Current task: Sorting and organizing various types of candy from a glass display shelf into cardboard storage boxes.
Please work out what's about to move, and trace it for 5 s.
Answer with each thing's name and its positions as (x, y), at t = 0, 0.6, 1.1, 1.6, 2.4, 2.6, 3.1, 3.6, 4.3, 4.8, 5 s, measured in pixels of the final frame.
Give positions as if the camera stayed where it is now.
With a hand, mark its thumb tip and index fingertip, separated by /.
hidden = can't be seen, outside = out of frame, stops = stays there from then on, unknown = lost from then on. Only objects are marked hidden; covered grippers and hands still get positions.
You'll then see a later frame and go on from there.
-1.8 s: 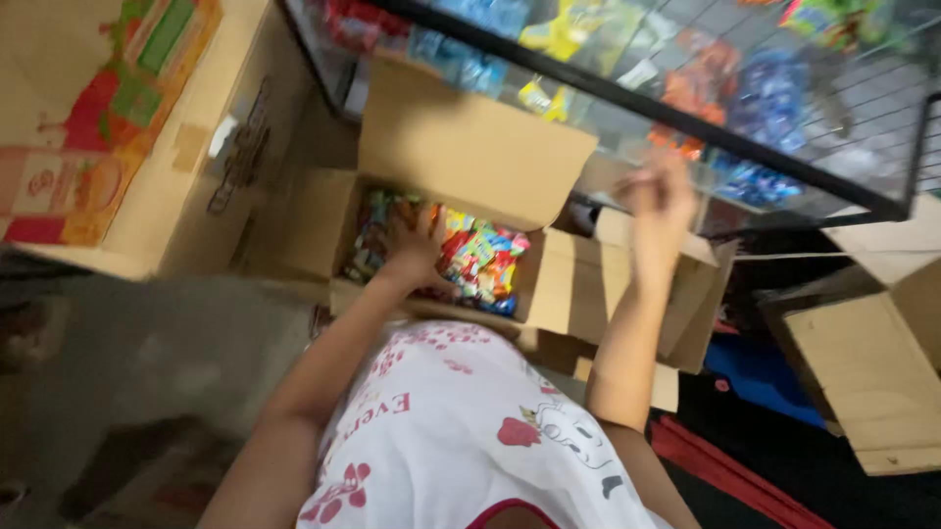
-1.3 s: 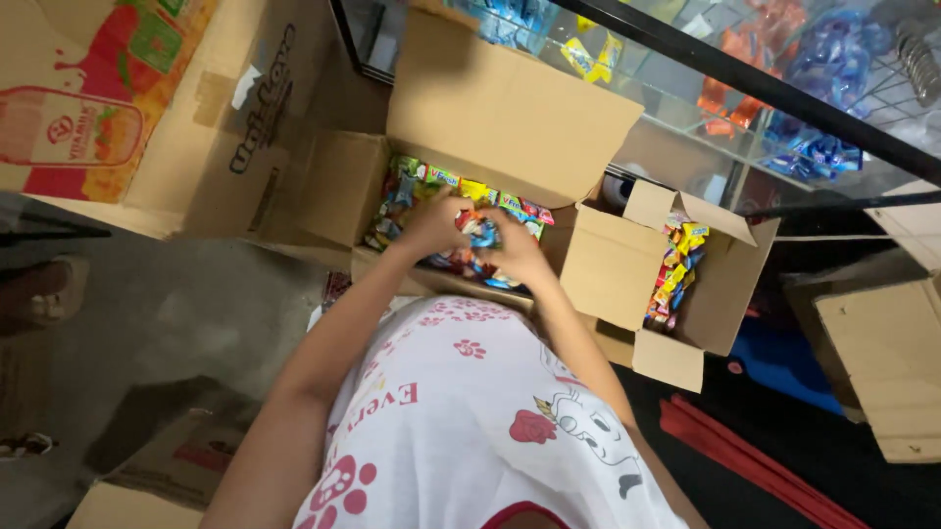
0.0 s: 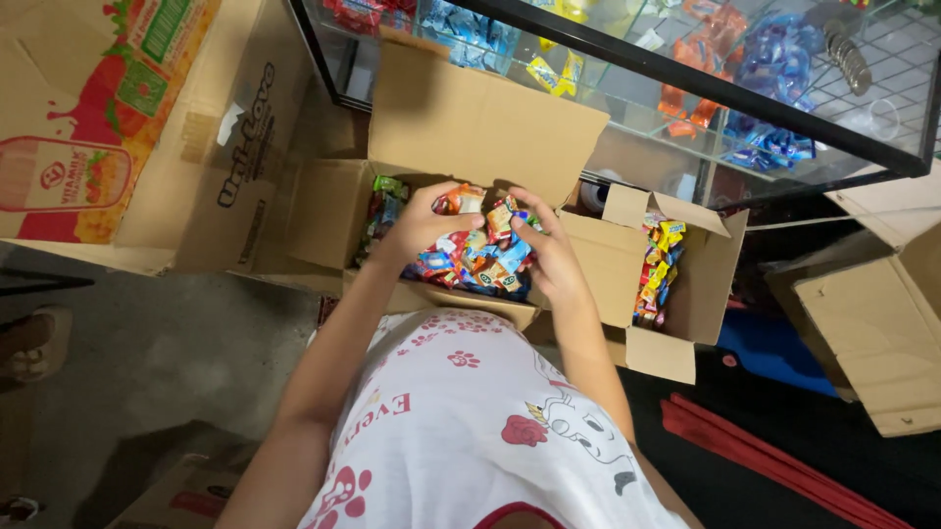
handful of red, white and orange candies: (462, 203) (470, 208) (464, 203) (471, 207) (476, 187) (487, 165) (487, 160) (484, 151) (449, 185) (445, 185) (441, 182)
handful of blue, yellow and green candies: (507, 220) (516, 236) (506, 233) (513, 226) (524, 209) (579, 164) outside outside (577, 140) (592, 26) (581, 63)
left hand: (479, 222)/(483, 201) (476, 225)/(490, 204) (476, 220)/(478, 211) (488, 215)/(496, 207) (496, 207)/(497, 200) (512, 188)/(517, 172) (516, 158)/(521, 144) (511, 139)/(516, 131) (468, 169)/(475, 160) (464, 171)/(472, 161) (456, 171)/(466, 160)
right hand: (513, 220)/(510, 193) (520, 213)/(508, 196) (503, 210)/(492, 202) (498, 215)/(498, 210) (513, 201)/(510, 203) (591, 140)/(585, 153) outside outside (581, 109)/(564, 98) (578, 10)/(583, 2) (573, 22)/outside

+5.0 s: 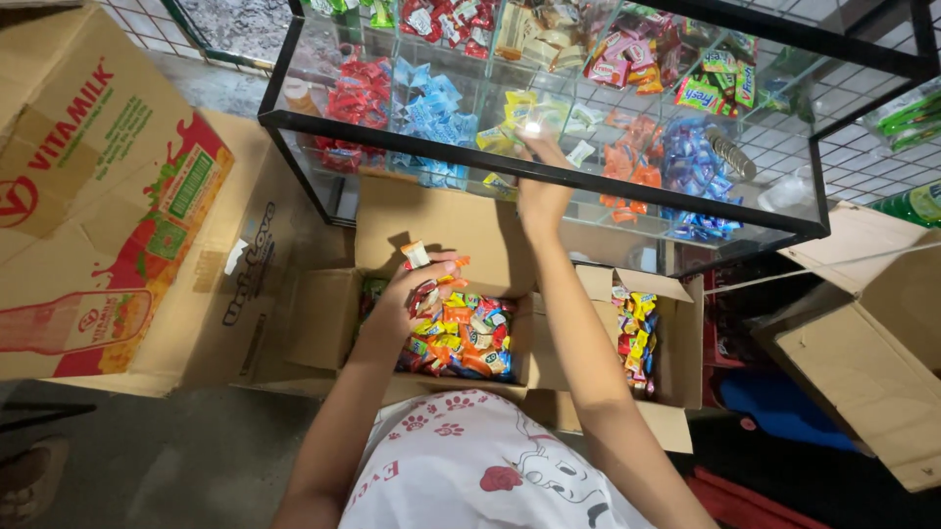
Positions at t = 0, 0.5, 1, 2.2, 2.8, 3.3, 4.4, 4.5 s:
handful of red, white and orange candies: (432, 279) (445, 272) (465, 265) (530, 288) (523, 319) (517, 317) (493, 300) (482, 301)
handful of blue, yellow and green candies: (532, 175) (524, 240) (627, 232) (651, 282) (623, 332) (728, 257) (571, 272) (539, 271)
green gum packet: hidden (500, 203) (603, 181) hidden hidden hidden hidden hidden
left hand: (443, 269)/(452, 258) (457, 263)/(467, 252) (484, 251)/(486, 239) (557, 273)/(565, 259) (540, 305)/(551, 293) (535, 303)/(545, 293) (510, 290)/(518, 279) (500, 284)/(507, 278)
right hand: (520, 149)/(520, 134) (509, 211)/(516, 211) (623, 200)/(621, 211) (692, 249)/(644, 214) (639, 297)/(629, 281) (782, 222)/(789, 202) (603, 240)/(591, 249) (570, 236)/(557, 244)

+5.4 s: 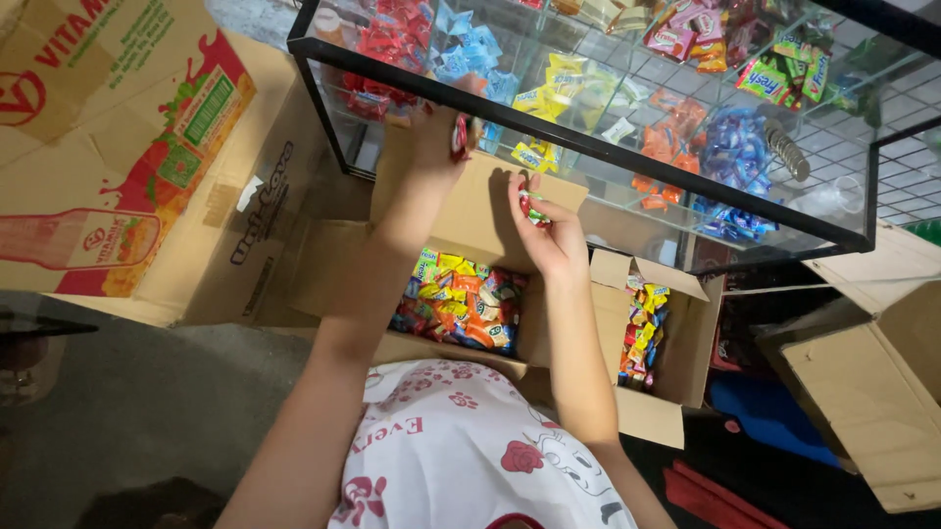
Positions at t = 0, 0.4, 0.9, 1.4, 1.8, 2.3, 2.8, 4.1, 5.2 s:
handful of red, white and orange candies: (459, 132) (432, 166) (404, 182) (428, 181) (440, 175) outside outside (704, 64) outside
handful of blue, yellow and green candies: (534, 210) (506, 202) outside outside hidden hidden hidden hidden hidden
left hand: (464, 79)/(469, 86) (439, 141)/(451, 131) (421, 146)/(435, 138) (446, 148)/(459, 144) (458, 142)/(461, 129) outside outside (731, 12)/outside outside
right hand: (536, 200)/(535, 179) (517, 189)/(499, 166) outside outside outside outside outside (783, 25)/(752, 11) outside

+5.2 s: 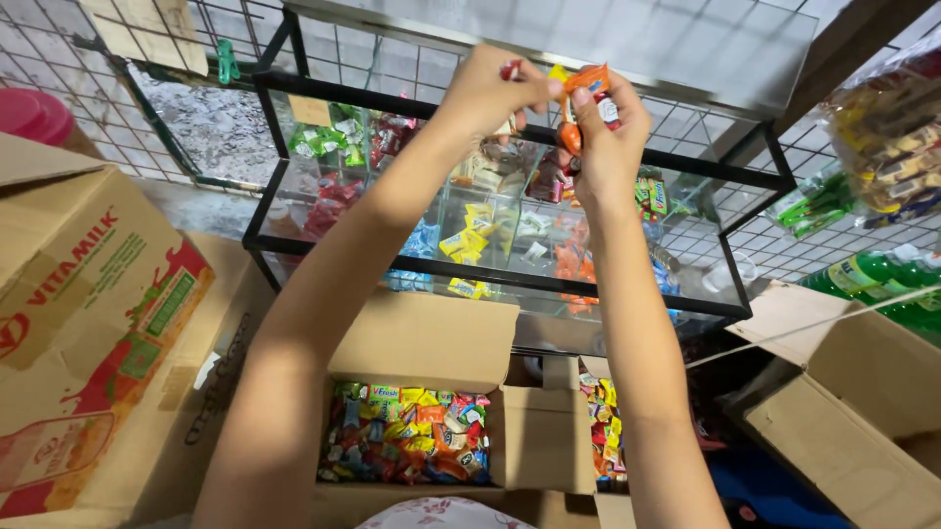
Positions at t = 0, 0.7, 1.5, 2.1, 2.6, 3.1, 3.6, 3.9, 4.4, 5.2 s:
handful of red, white and orange candies: (507, 100) (514, 160) (421, 398) (496, 379) (493, 373) (444, 344) (451, 177) (420, 22) (429, 51) (490, 72)
bunch of orange wrapped candies: (585, 100) (623, 141) (493, 286) (612, 302) (598, 324) (526, 335) (548, 81) (540, 107) (544, 72) (591, 80)
left hand: (557, 88)/(547, 94) (559, 122)/(547, 152) (415, 364)/(430, 376) (506, 351)/(518, 361) (502, 343)/(517, 353) (445, 306)/(459, 307) (454, 151)/(470, 134) (447, 21)/(428, 16) (447, 24)/(452, 31) (498, 70)/(521, 42)
right hand: (578, 88)/(581, 74) (621, 127)/(618, 126) (493, 268)/(491, 252) (622, 279)/(624, 279) (615, 291)/(602, 293) (521, 319)/(505, 299) (532, 57)/(542, 49) (519, 59)/(515, 58) (552, 33)/(527, 28) (590, 37)/(570, 25)

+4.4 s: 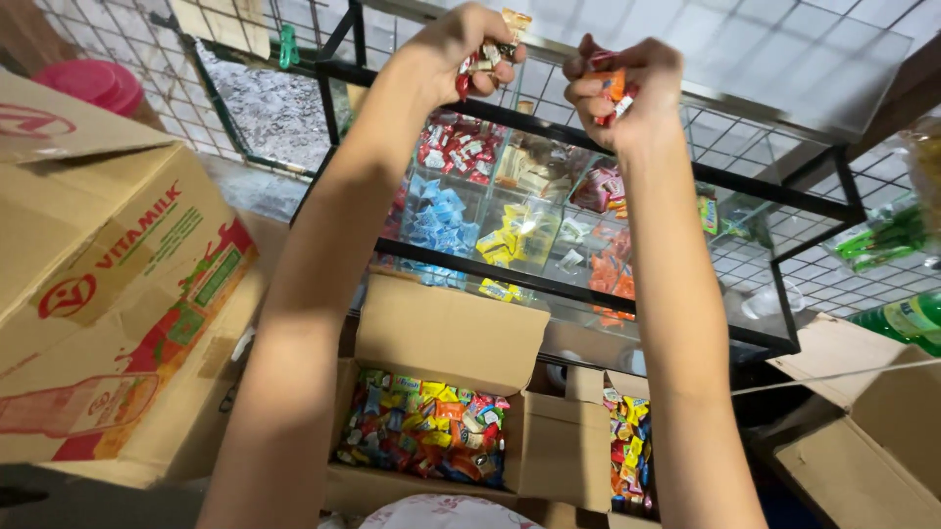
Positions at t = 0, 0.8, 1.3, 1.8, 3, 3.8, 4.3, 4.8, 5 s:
handful of red, white and orange candies: (490, 56) (548, 82) (553, 99) (482, 90) (537, 31) hidden hidden hidden hidden
bunch of orange wrapped candies: (610, 88) (657, 100) (654, 113) (602, 92) hidden hidden (606, 291) hidden hidden
left hand: (511, 30)/(515, 38) (558, 81)/(584, 53) (554, 90)/(589, 78) (516, 50)/(526, 41) (545, 37)/(519, 16) unknown
right hand: (624, 47)/(597, 41) (662, 55)/(641, 40) (654, 71)/(642, 63) (596, 42)/(592, 40) (558, 9)/(547, 10) unknown

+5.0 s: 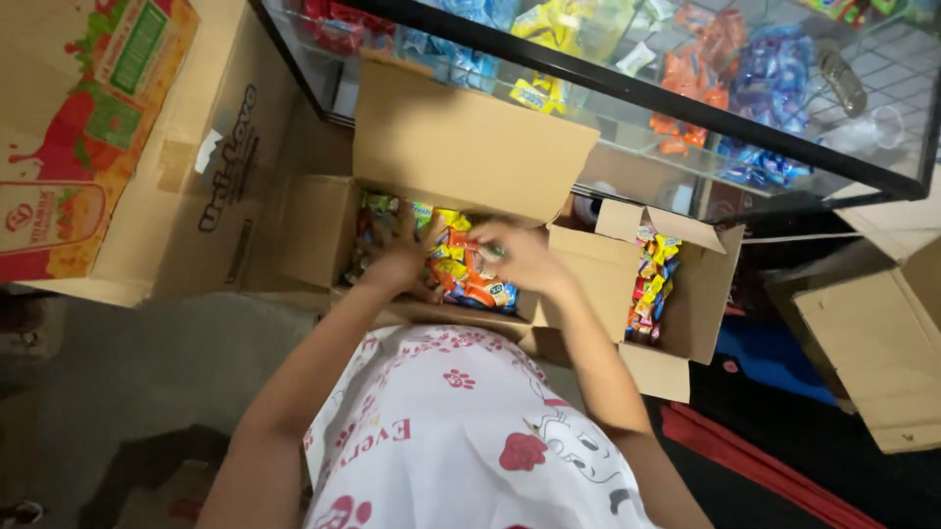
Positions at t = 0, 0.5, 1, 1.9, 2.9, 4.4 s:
handful of yellow and orange candies with green gum: hidden (453, 247) (450, 225) (466, 234) (537, 221) (533, 231)
handful of orange, blue and cream candies: hidden (486, 242) (512, 250) (510, 238) (755, 156) (728, 175)
left hand: (435, 302)/(440, 215) (449, 259)/(449, 239) (445, 236)/(448, 231) (476, 226)/(479, 218) (550, 215)/(557, 208) (551, 225)/(557, 219)
right hand: (487, 259)/(480, 236) (474, 256)/(469, 235) (501, 246)/(494, 219) (501, 237)/(510, 210) (752, 129)/(778, 114) (712, 151)/(714, 146)

